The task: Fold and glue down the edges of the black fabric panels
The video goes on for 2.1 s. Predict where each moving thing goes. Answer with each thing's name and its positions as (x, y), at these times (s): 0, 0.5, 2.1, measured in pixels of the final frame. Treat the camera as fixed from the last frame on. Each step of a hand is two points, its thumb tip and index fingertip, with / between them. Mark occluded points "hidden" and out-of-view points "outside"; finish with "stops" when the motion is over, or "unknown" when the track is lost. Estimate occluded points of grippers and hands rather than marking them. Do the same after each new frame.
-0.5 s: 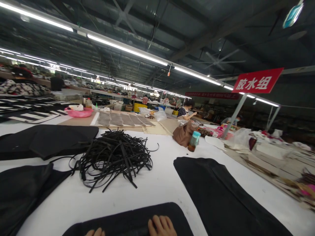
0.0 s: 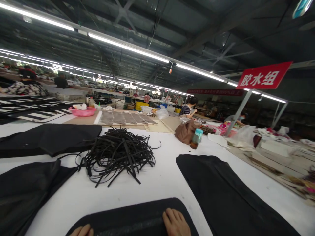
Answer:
black fabric panel with a slit: (132, 223) outside outside
right hand: (170, 217)/(164, 215) (183, 227)/(172, 222) unknown

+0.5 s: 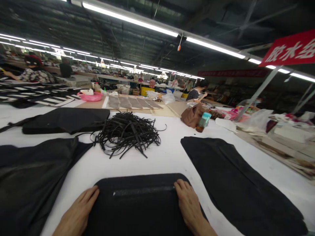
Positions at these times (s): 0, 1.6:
black fabric panel with a slit: (143, 211) outside
left hand: (82, 207)/(99, 191) outside

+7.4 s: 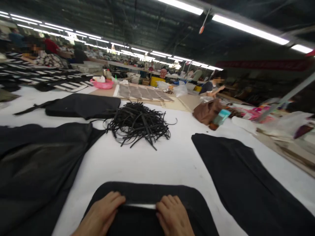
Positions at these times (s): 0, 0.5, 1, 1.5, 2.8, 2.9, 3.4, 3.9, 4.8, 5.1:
black fabric panel with a slit: (145, 222) outside outside outside outside outside outside outside outside outside
left hand: (113, 210)/(126, 202) (110, 208)/(122, 197) (115, 205)/(127, 195) (141, 207)/(145, 212) (140, 219)/(149, 214) (141, 221)/(149, 215) (121, 221)/(136, 214) (112, 219)/(130, 217) (109, 219)/(123, 212) (106, 215)/(119, 204)
right hand: (158, 212)/(158, 215) (147, 209)/(141, 211) (153, 208)/(147, 209) (156, 208)/(151, 209) (157, 216)/(151, 210) (156, 218)/(150, 211) (174, 218)/(167, 212) (194, 219)/(187, 218) (199, 222)/(185, 208) (197, 219)/(185, 206)

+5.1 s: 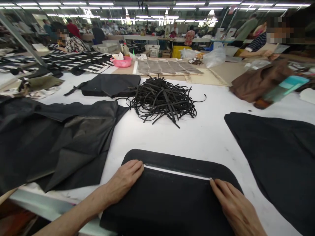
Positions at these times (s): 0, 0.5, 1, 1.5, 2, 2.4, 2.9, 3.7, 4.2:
left hand: (136, 173)/(146, 168) (132, 160)/(140, 160) (161, 185)/(174, 176) (155, 182)/(166, 173) (143, 161)/(151, 164) (144, 163)/(150, 167) (148, 164)/(149, 166) (148, 161)/(152, 162) (150, 160)/(150, 164)
right hand: (226, 196)/(211, 182) (224, 191)/(214, 181) (185, 189)/(177, 176) (201, 194)/(189, 178) (172, 175)/(168, 177) (161, 170)/(157, 169) (160, 164)/(159, 168) (184, 170)/(181, 169) (194, 170)/(192, 173)

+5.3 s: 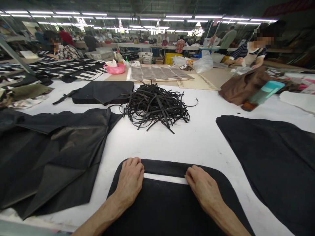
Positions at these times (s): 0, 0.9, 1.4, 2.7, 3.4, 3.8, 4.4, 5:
left hand: (142, 169)/(144, 173) (142, 170)/(148, 170) (146, 185)/(156, 174) (133, 181)/(141, 172) (163, 188)/(174, 178) (170, 187)/(182, 177) (169, 186)/(183, 177) (170, 184)/(188, 178)
right hand: (189, 174)/(189, 180) (190, 174)/(189, 180) (191, 174)/(190, 179) (191, 174)/(190, 180) (190, 175)/(189, 178) (190, 177)/(189, 176) (204, 180)/(203, 183) (206, 181)/(204, 181)

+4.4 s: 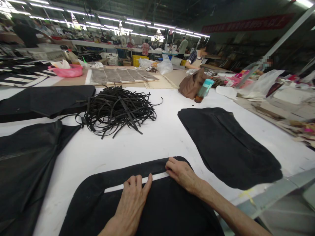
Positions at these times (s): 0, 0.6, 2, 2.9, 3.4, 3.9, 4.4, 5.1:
left hand: (138, 190)/(151, 175) (139, 187)/(156, 174) (152, 184)/(163, 171) (147, 182)/(158, 171) (113, 196)/(130, 181) (151, 221)/(151, 182) (116, 227)/(115, 189) (114, 227)/(114, 200)
right hand: (169, 170)/(168, 173) (170, 170)/(169, 171) (172, 170)/(171, 169) (173, 170)/(174, 165) (176, 163)/(177, 164) (155, 207)/(149, 182) (163, 198)/(160, 177) (106, 186)/(106, 186)

